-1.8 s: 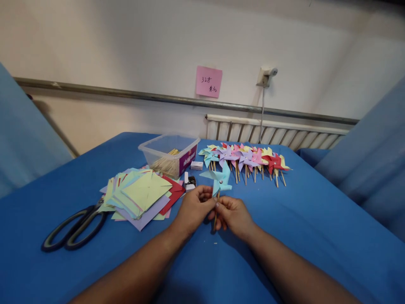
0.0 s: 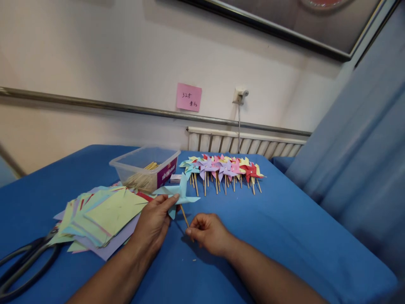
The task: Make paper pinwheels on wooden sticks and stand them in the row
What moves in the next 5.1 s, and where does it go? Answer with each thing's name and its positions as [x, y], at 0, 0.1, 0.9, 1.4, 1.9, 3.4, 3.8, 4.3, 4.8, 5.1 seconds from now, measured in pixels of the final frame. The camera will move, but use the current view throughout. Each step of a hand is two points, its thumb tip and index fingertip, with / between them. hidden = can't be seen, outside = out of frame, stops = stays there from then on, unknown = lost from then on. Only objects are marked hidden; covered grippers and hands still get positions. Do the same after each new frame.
light blue paper pinwheel on a stick: [178, 198] [180, 196] [243, 167] [242, 168] [243, 169] [242, 174] stops
yellow pinwheel paper: [116, 211] [116, 211] [116, 211] [116, 211] [116, 211] [123, 207] [111, 204] [110, 206] [89, 201] [117, 205]
left hand: [183, 195]/[177, 200] [184, 195]/[179, 196] [194, 206]/[192, 204] [195, 208]/[194, 206] [196, 210]/[196, 207] [135, 213]/[128, 210] [118, 208]/[116, 215] [117, 205]/[113, 221] [90, 200]/[88, 201] [117, 210]/[117, 204]
right hand: [183, 231]/[190, 234] [187, 228]/[192, 232] [244, 187]/[244, 192] [244, 189]/[244, 193] [244, 190]/[245, 193] [188, 242]/[187, 239] [181, 237]/[179, 238] [161, 252]/[159, 254] [161, 253]/[158, 254] [161, 256]/[158, 257]

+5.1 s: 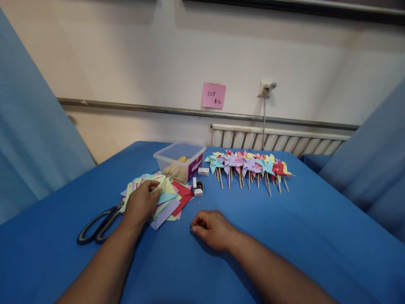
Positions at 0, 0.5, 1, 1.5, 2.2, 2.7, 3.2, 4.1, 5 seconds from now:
yellow pinwheel paper: [162, 185] [155, 181] [169, 177] [213, 192] [214, 188] [207, 188] [203, 189] [207, 192] [207, 191]
left hand: [160, 190]/[159, 186] [153, 186]/[151, 187] [169, 178]/[166, 176] [212, 190]/[210, 191] [209, 189]/[211, 189] [207, 188]/[207, 184] [204, 189]/[206, 182] [213, 200]/[214, 188] [214, 195]/[214, 188]
right hand: [194, 230]/[191, 230] [194, 231]/[192, 231] [202, 205]/[199, 207] [217, 187]/[218, 191] [222, 185]/[219, 186] [216, 189]/[213, 199] [211, 202]/[208, 195] [212, 197]/[215, 202] [212, 196]/[215, 203]

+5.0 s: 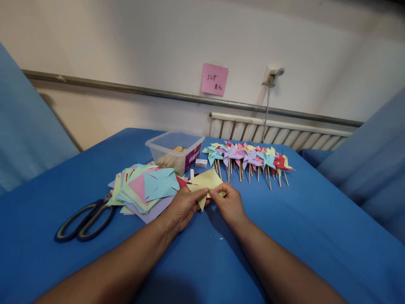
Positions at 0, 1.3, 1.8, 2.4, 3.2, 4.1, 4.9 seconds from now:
left hand: [213, 189]/[213, 181] [211, 192]/[212, 185] [200, 185]/[202, 178] [207, 193]/[208, 185] [209, 193]/[209, 187] stops
right hand: [211, 190]/[214, 197] [211, 186]/[217, 180] [211, 193]/[213, 181] [212, 192]/[213, 194] [214, 195]/[215, 198] [214, 193]/[215, 197] [213, 192]/[217, 185]

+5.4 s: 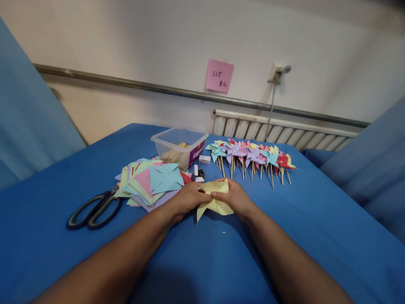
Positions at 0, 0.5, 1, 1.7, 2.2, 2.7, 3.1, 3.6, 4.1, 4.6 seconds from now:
yellow pinwheel paper: [214, 197] [218, 184] [217, 184] [208, 179] [211, 183] [211, 183] [211, 184] [214, 197] [216, 187] [216, 184]
left hand: [213, 200]/[213, 199] [216, 187]/[215, 183] [218, 185]/[218, 181] [208, 181]/[209, 177] [212, 184]/[212, 181] [214, 186]/[213, 183] [214, 186]/[213, 183] [213, 199]/[216, 193] [215, 190]/[213, 189] [217, 185]/[216, 184]
right hand: [211, 194]/[214, 184] [219, 180]/[222, 174] [218, 180]/[222, 174] [214, 189]/[214, 188] [217, 187]/[218, 191] [217, 186]/[218, 191] [217, 186]/[218, 191] [214, 192]/[217, 177] [216, 183]/[223, 176] [219, 180]/[227, 175]

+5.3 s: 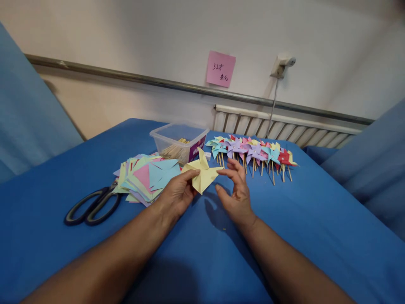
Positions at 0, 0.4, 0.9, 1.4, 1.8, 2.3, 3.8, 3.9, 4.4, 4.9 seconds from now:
yellow pinwheel paper: [202, 171] [206, 176] [208, 178] [209, 178] [209, 178] [210, 181] [187, 161] stops
left hand: [203, 173]/[204, 166] [207, 177]/[208, 170] [212, 180]/[210, 179] [212, 181]/[209, 185] [212, 181]/[209, 186] [214, 184]/[211, 186] [187, 162]/[183, 164] stops
right hand: [218, 186]/[219, 173] [211, 187]/[211, 186] [219, 181]/[219, 185] [217, 182]/[218, 186] [217, 182]/[218, 187] [216, 182]/[222, 172] [199, 172]/[198, 170] [199, 172]/[197, 168] [207, 173]/[206, 174] [205, 172]/[207, 171]

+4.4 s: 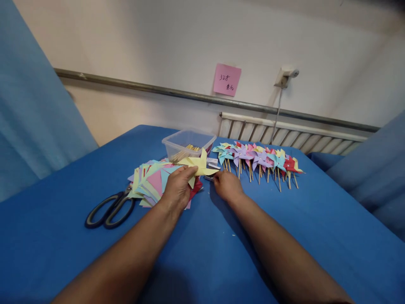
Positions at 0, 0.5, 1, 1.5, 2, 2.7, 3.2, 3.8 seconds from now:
yellow pinwheel paper: [199, 167] [198, 167] [200, 168] [199, 168] [202, 171] [207, 174] [208, 175] [211, 177]
left hand: [200, 168]/[195, 169] [199, 167]/[195, 169] [201, 168]/[196, 169] [200, 168]/[197, 169] [202, 170]/[199, 173] [207, 173]/[204, 176] [209, 175]/[204, 177] [211, 177]/[208, 178]
right hand: [215, 178]/[214, 179] [213, 177]/[215, 176] [217, 173]/[215, 173] [214, 174]/[211, 175] [224, 191]/[224, 194] [229, 193]/[225, 193] [225, 192]/[224, 194] [228, 195]/[225, 196]

